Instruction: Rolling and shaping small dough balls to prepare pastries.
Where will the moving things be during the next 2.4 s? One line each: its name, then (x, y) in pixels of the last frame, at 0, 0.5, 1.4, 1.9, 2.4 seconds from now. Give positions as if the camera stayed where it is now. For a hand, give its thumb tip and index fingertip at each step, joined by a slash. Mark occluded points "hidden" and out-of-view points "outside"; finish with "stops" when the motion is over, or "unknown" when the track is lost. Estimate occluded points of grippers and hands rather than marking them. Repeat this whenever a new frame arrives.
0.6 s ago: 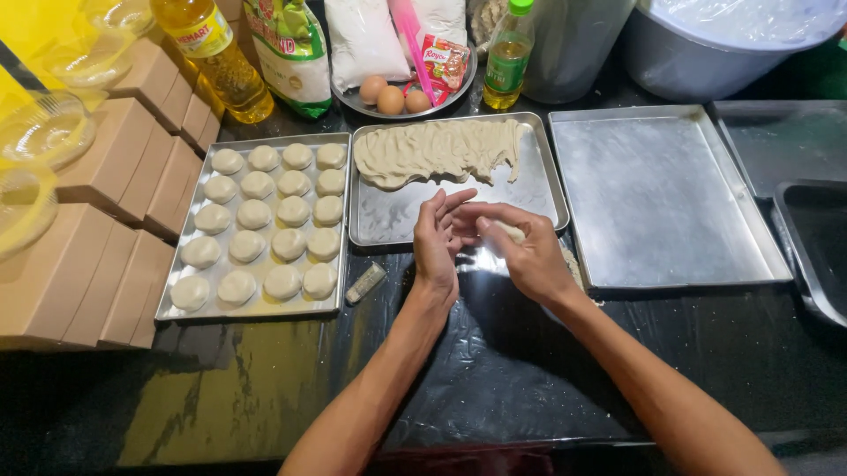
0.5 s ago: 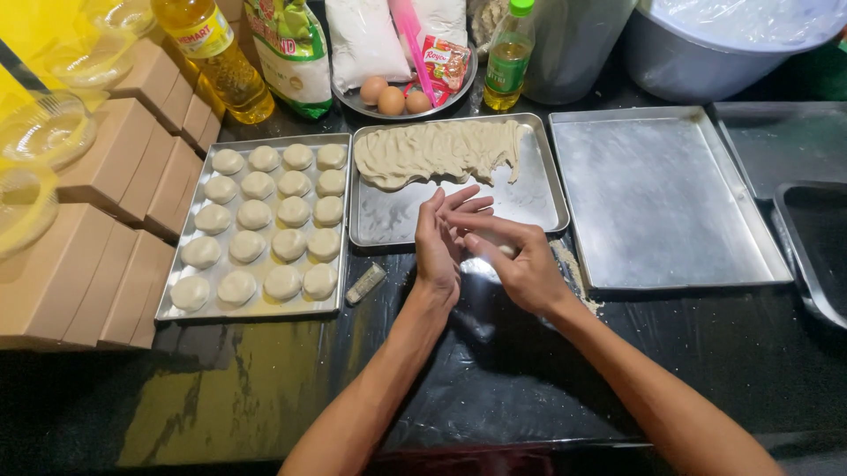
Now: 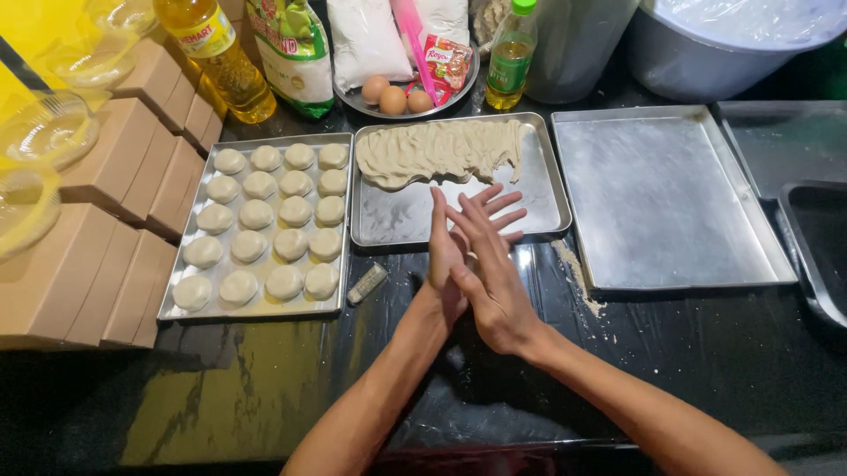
small piece of pale dough: (518, 248) (523, 261) (490, 239) (504, 239) (490, 241)
left hand: (430, 189)/(502, 185) (519, 214)/(568, 218) (475, 193)/(502, 241) (513, 213)/(515, 197) (486, 192)/(497, 228)
right hand: (455, 269)/(450, 209) (536, 204)/(544, 167) (550, 187)/(523, 193) (540, 186)/(521, 185) (528, 195)/(514, 199)

